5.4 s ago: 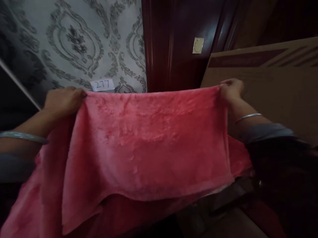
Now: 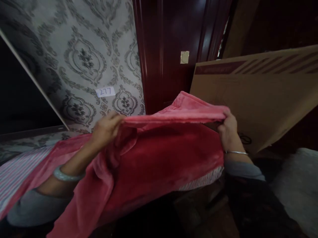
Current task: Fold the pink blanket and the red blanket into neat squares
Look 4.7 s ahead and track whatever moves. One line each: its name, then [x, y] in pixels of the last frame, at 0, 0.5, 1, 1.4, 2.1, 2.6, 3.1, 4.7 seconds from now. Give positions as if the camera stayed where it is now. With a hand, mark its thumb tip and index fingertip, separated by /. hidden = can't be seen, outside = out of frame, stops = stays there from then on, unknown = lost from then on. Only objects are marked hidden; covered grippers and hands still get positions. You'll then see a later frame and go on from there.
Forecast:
pink fleece blanket: [124, 136] [139, 147] [142, 148] [138, 149] [137, 151] [142, 161] [151, 157] [152, 159]
left hand: [122, 120]/[125, 121] [141, 172]/[148, 174] [167, 158]/[170, 149] [166, 158]/[168, 150] [164, 159]/[167, 149] [149, 138]/[151, 135] [138, 130]/[138, 132] [149, 130]/[148, 126]
right hand: [222, 111]/[222, 111] [219, 144]/[217, 144] [198, 142]/[199, 135] [198, 145]/[199, 140] [184, 123]/[185, 121] [185, 124]/[187, 121] [189, 122]/[189, 122] [190, 122]/[191, 122]

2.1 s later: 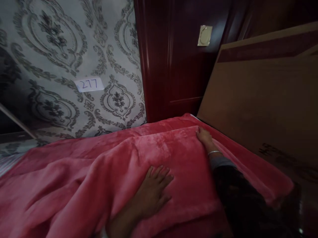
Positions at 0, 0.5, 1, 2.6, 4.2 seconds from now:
pink fleece blanket: [129, 172] [136, 188] [150, 178] [151, 181] [130, 169]
left hand: [169, 197]/[174, 178] [148, 156]/[151, 151] [134, 138]/[134, 140] [149, 140]/[147, 133] [168, 174]/[167, 167]
right hand: [197, 131]/[198, 127] [199, 132]/[201, 128] [203, 130]/[204, 130] [205, 130]/[206, 129] [226, 154]/[229, 154]

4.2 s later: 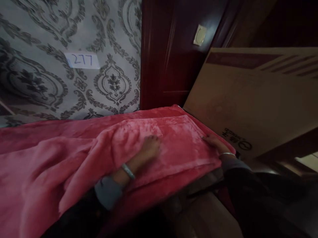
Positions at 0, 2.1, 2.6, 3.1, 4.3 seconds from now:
pink fleece blanket: [124, 149] [114, 170] [115, 171] [98, 186] hidden
left hand: [160, 149]/[159, 145] outside outside unknown

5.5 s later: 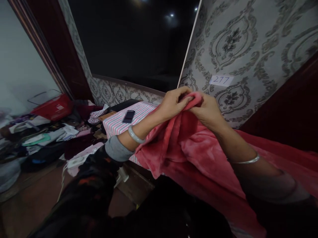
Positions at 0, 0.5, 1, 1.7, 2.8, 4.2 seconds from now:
pink fleece blanket: [196, 149] [195, 143] [195, 142] [217, 156] [224, 161] [228, 154]
left hand: [194, 96]/[194, 98] [173, 162]/[164, 142] [150, 143]/[154, 138] [172, 137]/[174, 139] [173, 157]/[170, 152] [153, 131]/[149, 126]
right hand: [180, 106]/[182, 100] [185, 91]/[185, 88] [199, 95]/[199, 92] [253, 137]/[257, 133] [191, 151]/[185, 143] [252, 144]/[255, 139]

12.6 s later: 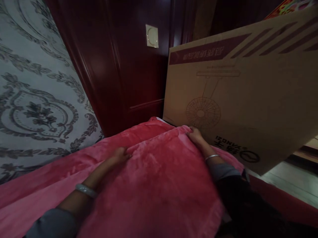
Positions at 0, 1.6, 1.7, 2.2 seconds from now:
pink fleece blanket: [154, 185] [150, 186] [148, 184] [148, 188]
left hand: [130, 154]/[129, 153] [122, 151]/[122, 154] stops
right hand: [187, 131]/[185, 129] [173, 131]/[170, 125] [171, 130]/[167, 128] [173, 132]/[170, 127]

